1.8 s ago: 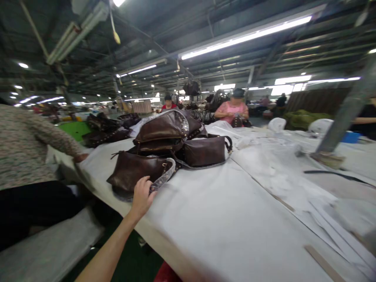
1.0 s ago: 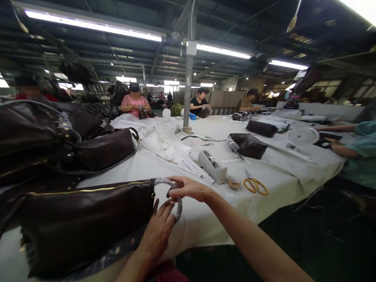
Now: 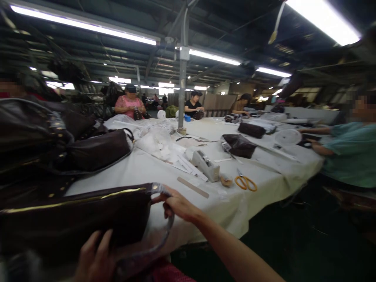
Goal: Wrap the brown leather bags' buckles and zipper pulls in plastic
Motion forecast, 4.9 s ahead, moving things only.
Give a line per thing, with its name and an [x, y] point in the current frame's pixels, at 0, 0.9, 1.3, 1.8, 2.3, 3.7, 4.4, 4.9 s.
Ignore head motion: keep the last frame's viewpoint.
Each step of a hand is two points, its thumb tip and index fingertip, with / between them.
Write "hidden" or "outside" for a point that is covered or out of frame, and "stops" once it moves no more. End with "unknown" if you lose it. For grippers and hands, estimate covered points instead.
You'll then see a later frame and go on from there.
brown leather bag with studded strap: [79, 223] [117, 201] [119, 201] [110, 200] [125, 199] [112, 202] stops
right hand: [164, 200]/[154, 192] [166, 183]/[165, 185] [166, 180]/[166, 182] [165, 169]/[163, 179] [164, 169]/[164, 168] [30, 276]/[55, 280] outside/[51, 278] outside

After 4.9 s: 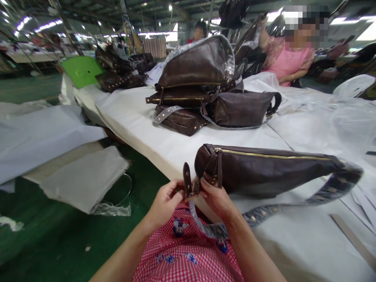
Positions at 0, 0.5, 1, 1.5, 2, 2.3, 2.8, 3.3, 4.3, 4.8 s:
brown leather bag with studded strap: [261, 171] [263, 171] [262, 169] [263, 170] [265, 167] [262, 164] [249, 156] [245, 167] [289, 71] [240, 157]
left hand: [186, 192]/[190, 186] [192, 193]/[193, 192] [186, 200]/[186, 206] [180, 187]/[181, 183] [193, 193]/[197, 188] [180, 180]/[183, 167] [172, 156]/[168, 147] [177, 178]/[170, 171] [247, 83]/[234, 39] [225, 145]/[225, 131]
right hand: [199, 179]/[200, 184] [208, 178]/[204, 187] [208, 176]/[204, 187] [203, 194]/[197, 179] [200, 192]/[200, 186] [215, 198]/[215, 207] [265, 230]/[260, 233] [273, 180]/[277, 137] unknown

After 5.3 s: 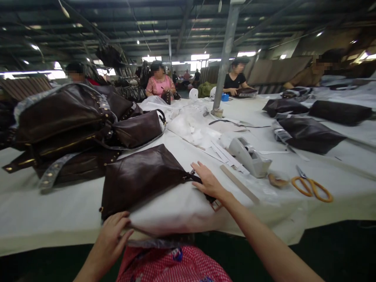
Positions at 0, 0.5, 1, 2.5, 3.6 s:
brown leather bag with studded strap: [141, 177] [144, 159] [141, 158] [141, 161] [147, 158]
small clear plastic sleeve: hidden hidden hidden [169, 201] [166, 209]
left hand: [131, 229]/[132, 223] [151, 185]/[151, 182] [173, 175]/[175, 175] [174, 186]/[174, 188] [169, 194]/[167, 199]
right hand: [195, 183]/[191, 166] [183, 179]/[181, 168] [187, 179]/[185, 177] [175, 180]/[175, 186] [175, 181]/[176, 181]

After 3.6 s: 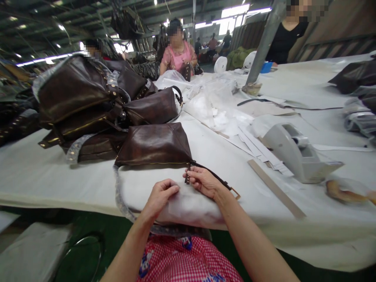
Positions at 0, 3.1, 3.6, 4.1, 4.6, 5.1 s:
brown leather bag with studded strap: [155, 145] [166, 146] [152, 147] [152, 148] [156, 145] [157, 145]
small clear plastic sleeve: [174, 204] hidden [178, 192] [176, 199] [178, 201] [175, 208]
left hand: [179, 187]/[176, 192] [209, 169]/[199, 180] [180, 180]/[180, 182] [180, 186]/[179, 190] [183, 190]/[182, 193] [184, 192]/[182, 196]

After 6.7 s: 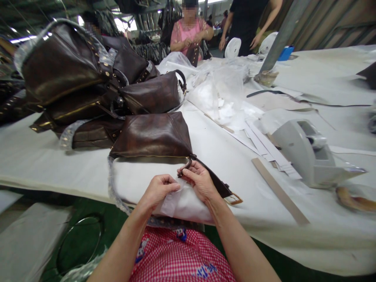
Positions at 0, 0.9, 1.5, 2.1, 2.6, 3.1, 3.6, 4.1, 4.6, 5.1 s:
brown leather bag with studded strap: [154, 136] [152, 138] [151, 139] [152, 141] [149, 140] [150, 140] [149, 140] [150, 144] [148, 151] [147, 148]
small clear plastic sleeve: [172, 201] [173, 200] [174, 200] [178, 196] [180, 185] [172, 194] [175, 193] [184, 178] [181, 187] [178, 182]
left hand: [180, 187]/[176, 189] [180, 188]/[175, 190] [179, 185]/[176, 189] [180, 183]/[179, 185] [183, 180]/[183, 183] [183, 180]/[181, 183] [185, 181]/[184, 184] [184, 170]/[185, 175] [179, 184]/[179, 187] [181, 185]/[178, 177]
right hand: [183, 171]/[186, 168] [183, 171]/[187, 168] [182, 171]/[186, 169] [182, 172]/[187, 170] [184, 173]/[186, 173] [200, 164]/[189, 148] [196, 166]/[186, 163] [200, 177]/[191, 172] [195, 187]/[188, 186] [182, 180]/[180, 182]

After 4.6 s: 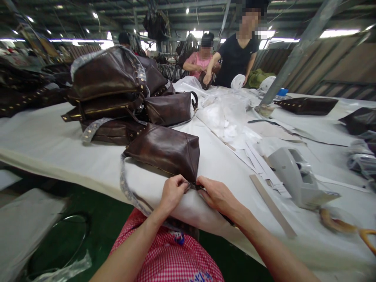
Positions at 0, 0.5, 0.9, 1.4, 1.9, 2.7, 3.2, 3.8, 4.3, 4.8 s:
left hand: [187, 185]/[188, 187] [189, 186]/[187, 178] [189, 185]/[187, 190] [189, 182]/[190, 191] [189, 184]/[191, 190] [197, 181]/[193, 188] [192, 184]/[189, 189] [194, 184]/[191, 189] [200, 182]/[191, 187] [201, 181]/[192, 185]
right hand: [202, 189]/[196, 187] [190, 182]/[188, 183] [192, 178]/[190, 181] [192, 179]/[189, 178] [194, 177]/[190, 178] [200, 181]/[193, 183] [196, 180]/[193, 181] [201, 187]/[200, 197] [195, 185]/[193, 189] [197, 183]/[194, 183]

